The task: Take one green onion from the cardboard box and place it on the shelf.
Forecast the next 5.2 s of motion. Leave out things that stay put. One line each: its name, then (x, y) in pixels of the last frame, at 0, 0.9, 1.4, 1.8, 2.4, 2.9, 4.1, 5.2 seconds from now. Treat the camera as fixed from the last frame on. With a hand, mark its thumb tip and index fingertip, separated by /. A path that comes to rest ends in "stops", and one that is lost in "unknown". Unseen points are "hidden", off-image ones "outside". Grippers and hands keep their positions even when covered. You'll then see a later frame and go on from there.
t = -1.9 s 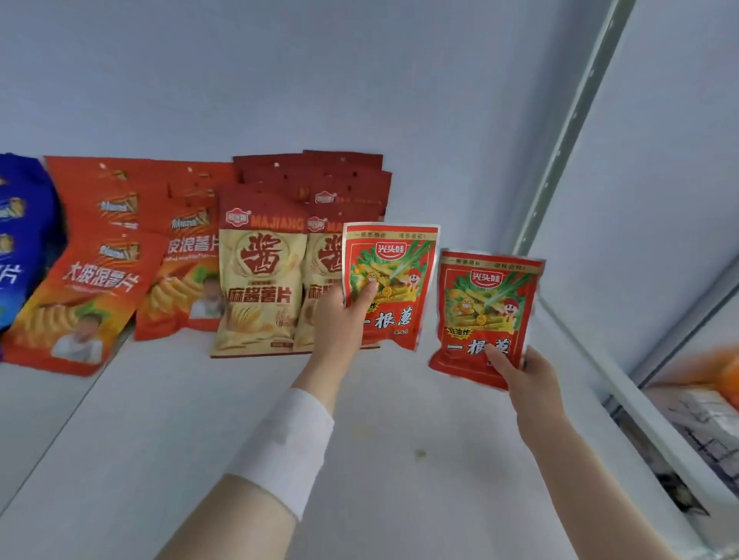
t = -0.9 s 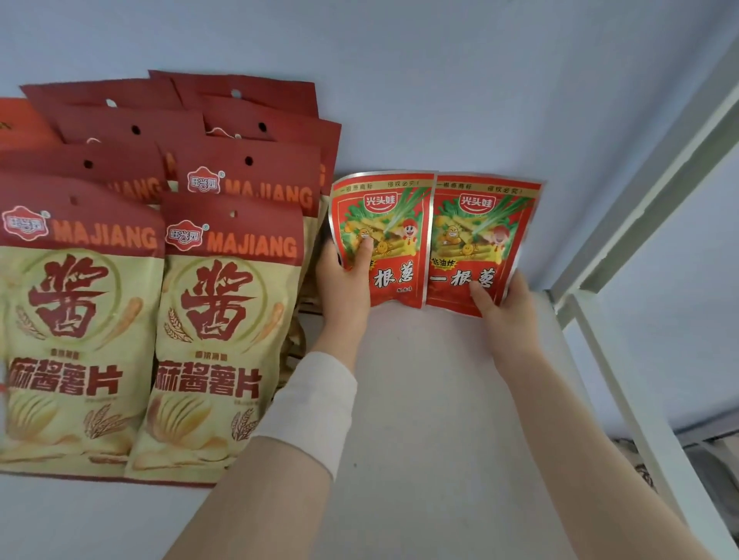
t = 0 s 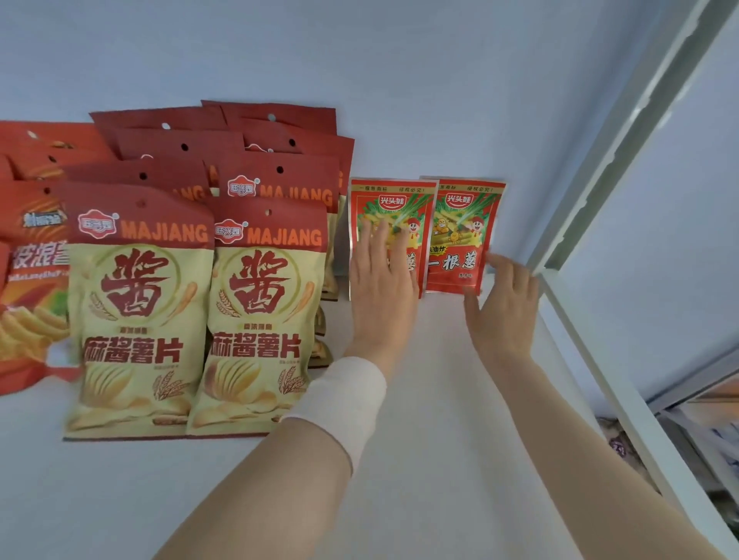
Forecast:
red green-onion snack packet: hidden hidden outside outside outside outside hidden (388, 310)
red green-onion snack packet: hidden hidden hidden hidden outside outside hidden (487, 374)
left hand: (414, 274)/(400, 230) outside unknown
right hand: (466, 284)/(490, 254) outside unknown

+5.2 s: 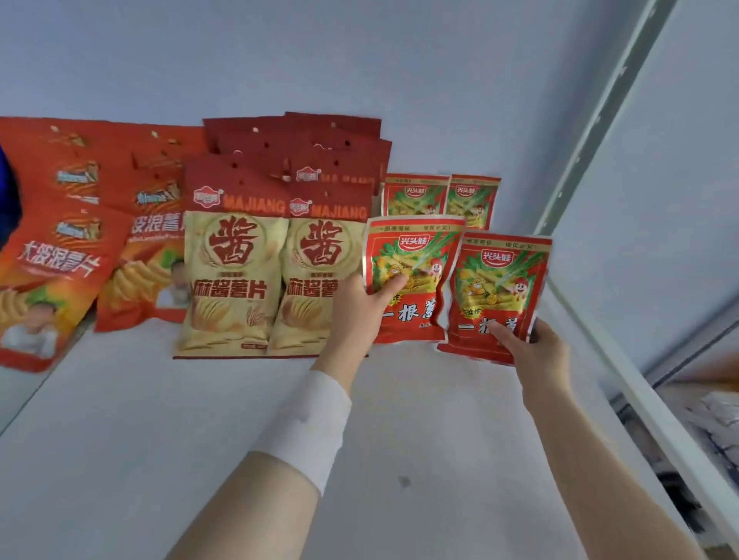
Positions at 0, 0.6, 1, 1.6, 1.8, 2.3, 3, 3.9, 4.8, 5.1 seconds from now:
red green-onion snack packet: (410, 279) (414, 236) stops
red green-onion snack packet: (495, 297) (478, 229) (473, 231) stops
left hand: (403, 271)/(393, 271) (414, 229)/(395, 224) (410, 228)/(381, 215) (428, 269)/(430, 243) (377, 309)/(386, 289) outside unknown
right hand: (487, 319)/(499, 317) (470, 251)/(484, 252) (461, 254)/(479, 253) (466, 274)/(477, 251) (430, 307)/(436, 277) outside/(86, 552) unknown

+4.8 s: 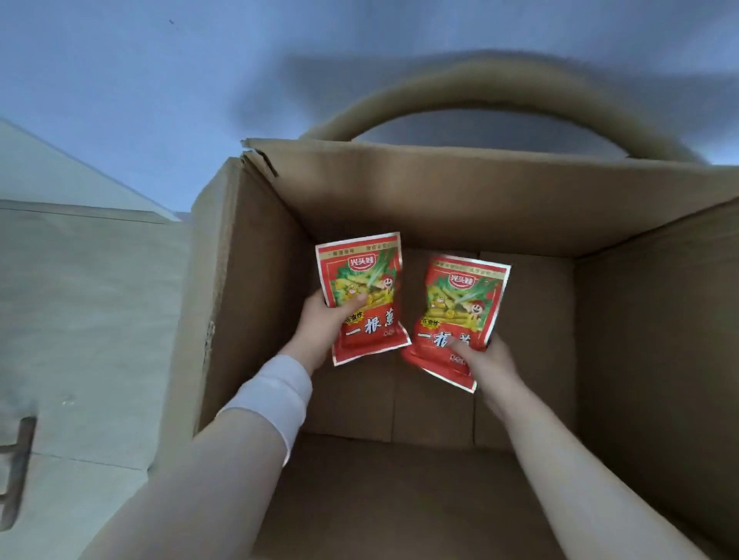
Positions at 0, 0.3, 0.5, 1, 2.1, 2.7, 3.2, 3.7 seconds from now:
red green-onion snack packet: (363, 298) (381, 308) (451, 408) hidden hidden hidden hidden hidden
red green-onion snack packet: (457, 320) (571, 391) outside hidden hidden hidden hidden hidden
left hand: (369, 293)/(359, 285) (387, 309)/(372, 286) (467, 418)/(443, 359) unknown
right hand: (444, 336)/(460, 328) (533, 409)/(548, 381) outside unknown

